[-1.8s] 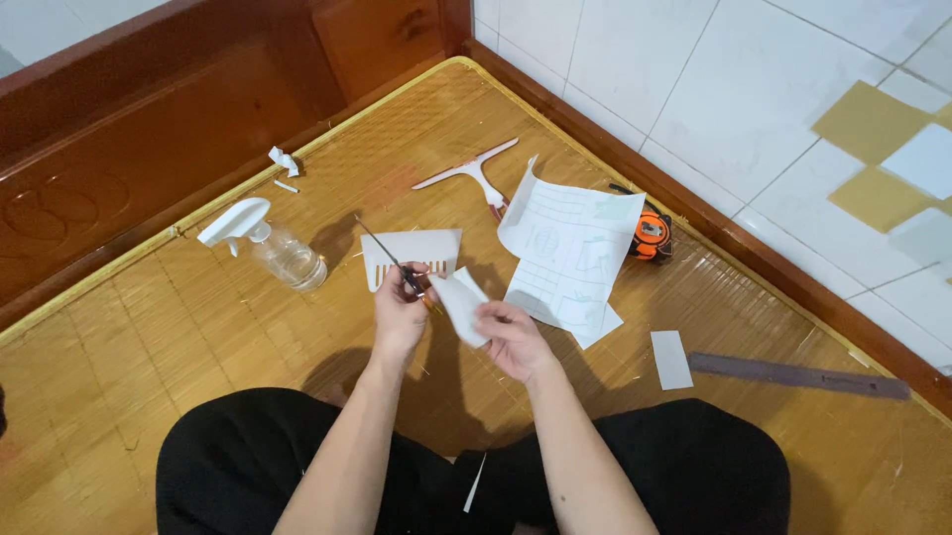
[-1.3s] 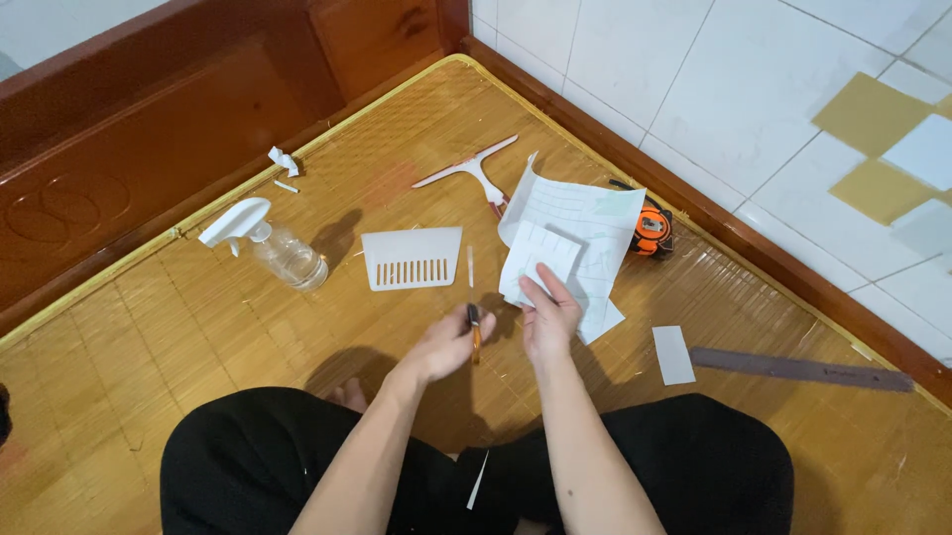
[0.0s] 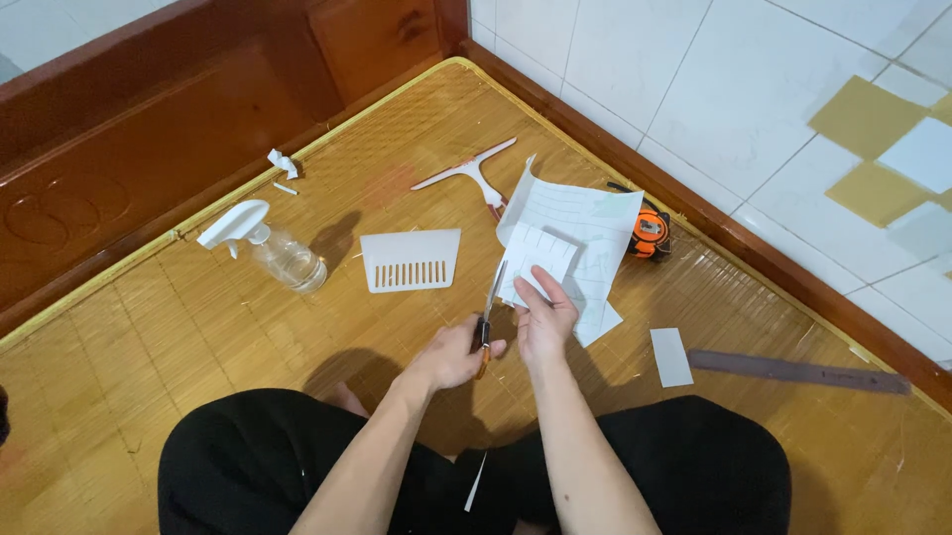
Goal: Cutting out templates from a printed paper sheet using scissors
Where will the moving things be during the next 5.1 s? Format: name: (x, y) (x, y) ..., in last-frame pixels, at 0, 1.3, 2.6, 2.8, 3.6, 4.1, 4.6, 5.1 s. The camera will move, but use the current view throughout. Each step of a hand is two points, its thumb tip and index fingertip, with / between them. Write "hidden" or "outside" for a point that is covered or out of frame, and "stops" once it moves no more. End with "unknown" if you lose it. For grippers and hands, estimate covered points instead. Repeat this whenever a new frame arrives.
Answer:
scissors with black and orange handles: (486, 315) (426, 280) (472, 304) (471, 304) (469, 305) (466, 305) (408, 277) (407, 279)
small square printed paper piece: (537, 265) (484, 319) (504, 304) (504, 303) (507, 302) (506, 303) (480, 288) (462, 283)
left hand: (504, 350)/(486, 343) (468, 302)/(452, 282) (464, 343)/(468, 307) (468, 342)/(468, 304) (474, 350)/(470, 310) (473, 342)/(473, 310) (435, 278)/(432, 286) (454, 292)/(433, 276)
right hand: (513, 280)/(535, 266) (480, 311)/(480, 307) (505, 287)/(523, 277) (507, 286)/(526, 277) (511, 286)/(528, 279) (508, 287)/(526, 277) (490, 305)/(477, 303) (479, 310)/(478, 298)

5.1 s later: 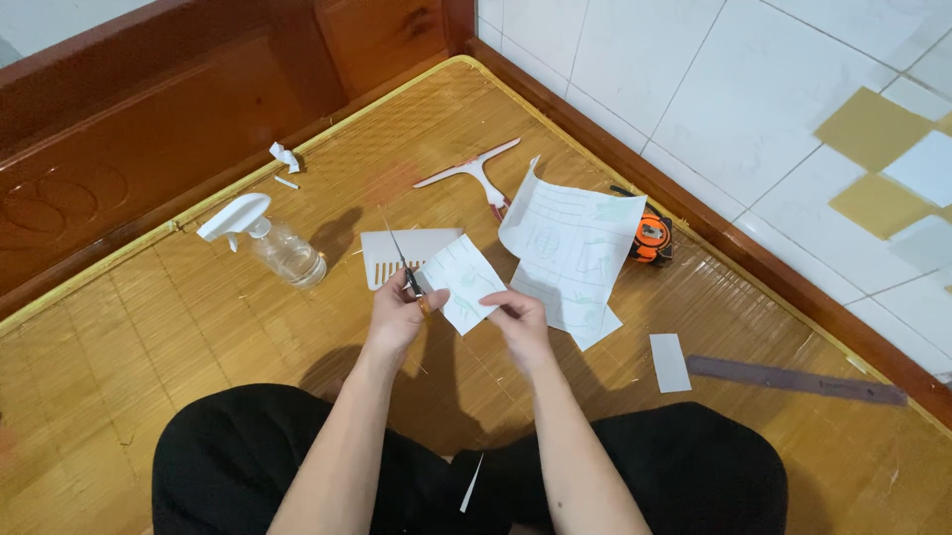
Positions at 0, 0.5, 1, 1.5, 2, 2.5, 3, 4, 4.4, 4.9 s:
scissors with black and orange handles: (409, 276) (426, 277) (430, 258) (371, 258) (374, 261) (377, 258) (372, 260) (402, 268) (388, 266) (480, 304)
small square printed paper piece: (464, 282) (479, 291) (501, 270) (486, 268) (495, 272) (497, 281) (477, 273) (498, 281) (496, 297) (548, 261)
left hand: (456, 291)/(435, 275) (471, 302)/(456, 297) (481, 290)/(472, 274) (454, 281)/(425, 254) (467, 290)/(431, 254) (453, 276)/(428, 255) (437, 264)/(412, 255) (458, 284)/(439, 275) (448, 273)/(423, 264) (499, 335)/(482, 312)
right hand: (480, 309)/(479, 297) (492, 319)/(517, 251) (493, 292)/(527, 294) (506, 332)/(524, 276) (505, 276)/(544, 283) (512, 263)/(544, 282) (535, 249)/(507, 260) (491, 282)/(506, 248) (488, 304)/(495, 267) (539, 262)/(568, 236)

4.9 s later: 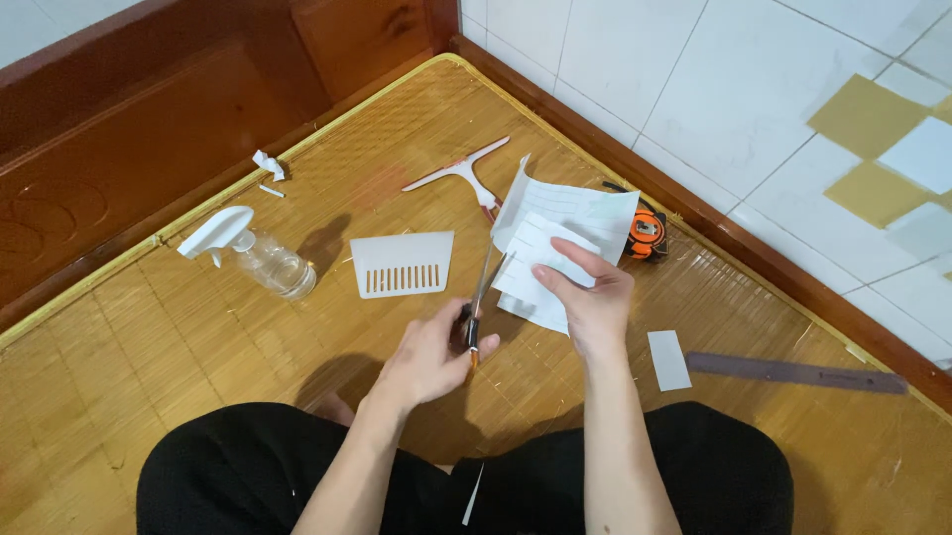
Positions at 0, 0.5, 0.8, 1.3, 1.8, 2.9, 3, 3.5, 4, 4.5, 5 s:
scissors with black and orange handles: (474, 312) (474, 308) (472, 307) (471, 306) (466, 306) (465, 304) (464, 306) (460, 302) (457, 301) (455, 301) (434, 286)
small square printed paper piece: (543, 265) (542, 262) (540, 262) (540, 262) (532, 267) (519, 274) (519, 276) (509, 279) (504, 282) (503, 283) (510, 278)
left hand: (495, 343)/(478, 320) (482, 348)/(468, 337) (478, 346)/(468, 337) (473, 348)/(465, 342) (472, 344)/(464, 345) (477, 344)/(465, 341) (475, 341)/(461, 342) (477, 340)/(460, 339) (476, 336)/(454, 341) (478, 335)/(459, 345) (470, 307)/(457, 288)
right hand: (534, 267)/(562, 238) (530, 265)/(558, 239) (529, 265)/(555, 240) (529, 265)/(556, 241) (520, 271)/(547, 244) (508, 280)/(528, 251) (506, 281)/(527, 252) (499, 286)/(514, 257) (494, 290)/(508, 261) (492, 292)/(505, 262) (502, 282)/(546, 228)

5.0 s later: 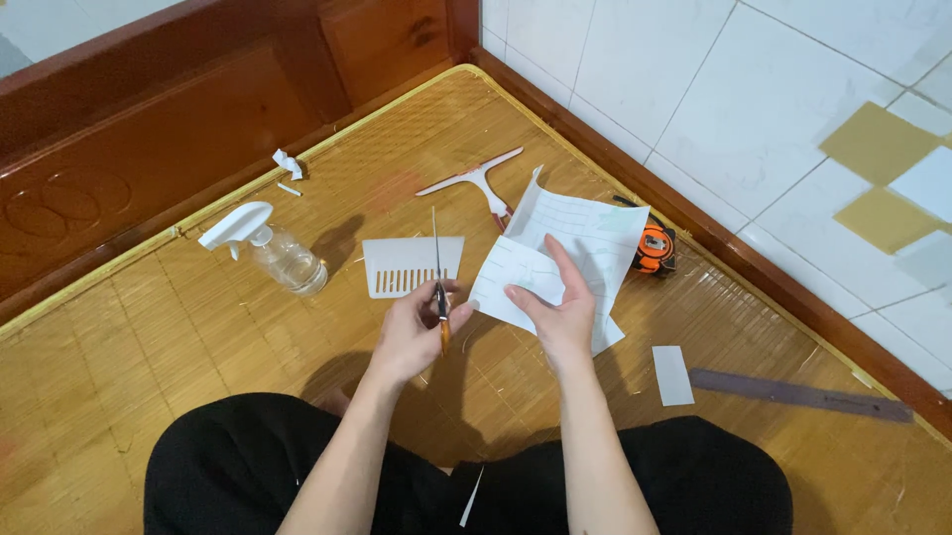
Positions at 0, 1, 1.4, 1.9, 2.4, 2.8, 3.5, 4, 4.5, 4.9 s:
scissors with black and orange handles: (440, 288) (422, 284) (412, 278) (405, 280) (400, 275) (412, 281) (468, 310) (477, 306) stops
small square printed paper piece: (516, 284) (497, 297) (504, 314) (494, 311) (505, 312) (511, 313) (550, 274) (556, 262) stops
left hand: (475, 311)/(463, 292) (468, 315)/(454, 284) (461, 296)/(442, 272) (459, 300)/(435, 279) (450, 298)/(438, 278) (468, 330)/(455, 291) (495, 357)/(491, 315) (498, 347)/(478, 319) stops
right hand: (507, 287)/(553, 237) (611, 285)/(525, 247) (502, 323)/(511, 313) (540, 303)/(531, 251) (505, 311)/(505, 300) (514, 310)/(514, 296) (550, 265)/(558, 264) (555, 261)/(562, 262) (555, 258)/(560, 254) (562, 262)/(569, 251)

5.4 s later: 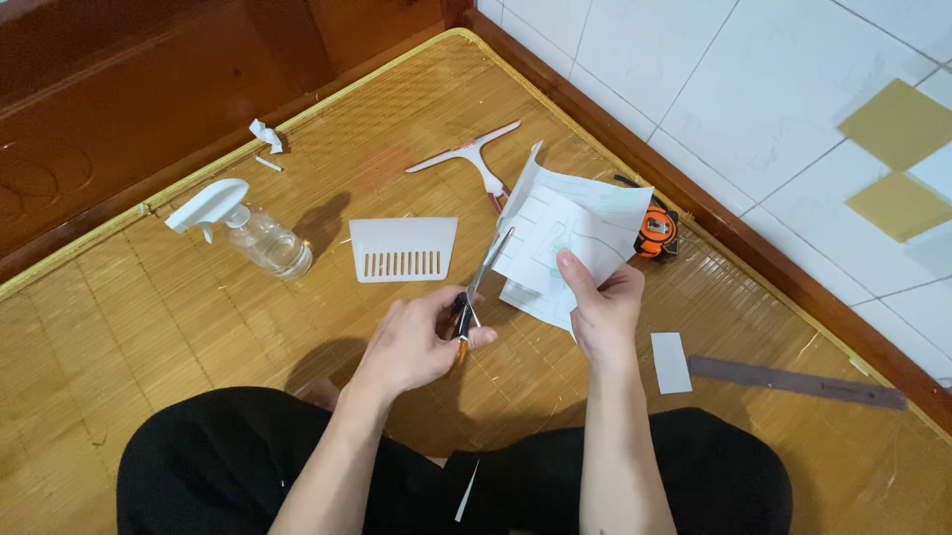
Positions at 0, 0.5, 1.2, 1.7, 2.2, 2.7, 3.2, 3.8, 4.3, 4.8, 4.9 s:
small square printed paper piece: (556, 247) (556, 247) (556, 246) (556, 247) (553, 246) (546, 248) (539, 252) (534, 257) (526, 264) stops
left hand: (491, 334)/(477, 305) (492, 336)/(475, 309) (494, 337)/(479, 307) (492, 334)/(475, 310) (487, 330)/(476, 306) (488, 328)/(472, 313) (484, 327)/(472, 307) (485, 329)/(473, 305) (483, 327)/(468, 308) (487, 326)/(457, 329) (491, 325)/(461, 330)
right hand: (559, 249)/(570, 236) (563, 247)/(573, 237) (561, 245)/(568, 240) (561, 244)/(568, 238) (555, 241)/(565, 243) (546, 238)/(556, 251) (537, 242)/(548, 259) (529, 244)/(542, 255) (524, 263)/(532, 266) (519, 267)/(523, 262) (522, 271)/(526, 260)

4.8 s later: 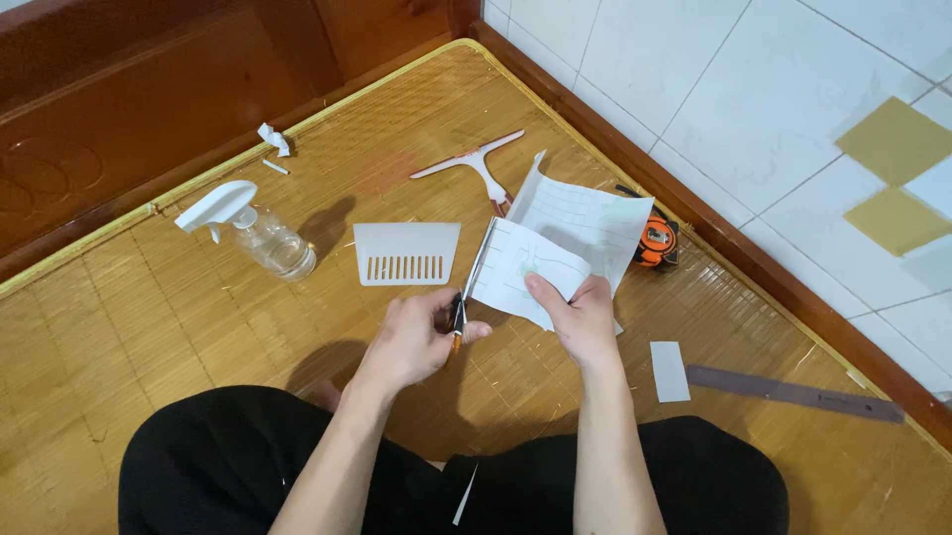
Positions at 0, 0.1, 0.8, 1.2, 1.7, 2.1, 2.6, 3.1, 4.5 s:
scissors with black and orange handles: (464, 294) (466, 295) (463, 297) (454, 318) (455, 336) (435, 315) (432, 306) (436, 309) (424, 287)
small square printed paper piece: (527, 273) (528, 274) (518, 276) (497, 302) (493, 320) (501, 304) (525, 278) (527, 275) (543, 289)
left hand: (489, 330)/(460, 333) (493, 329)/(464, 334) (494, 320)/(464, 327) (483, 335)/(465, 347) (486, 346)/(466, 357) (465, 323)/(448, 332) (450, 340)/(432, 320) (454, 353)/(435, 324) (450, 316)/(437, 300)
right hand: (522, 272)/(526, 268) (525, 276)/(529, 266) (515, 280)/(517, 270) (492, 298)/(498, 303) (485, 318)/(495, 315) (501, 304)/(512, 302) (516, 282)/(529, 275) (521, 280)/(534, 276) (471, 339)/(473, 337)

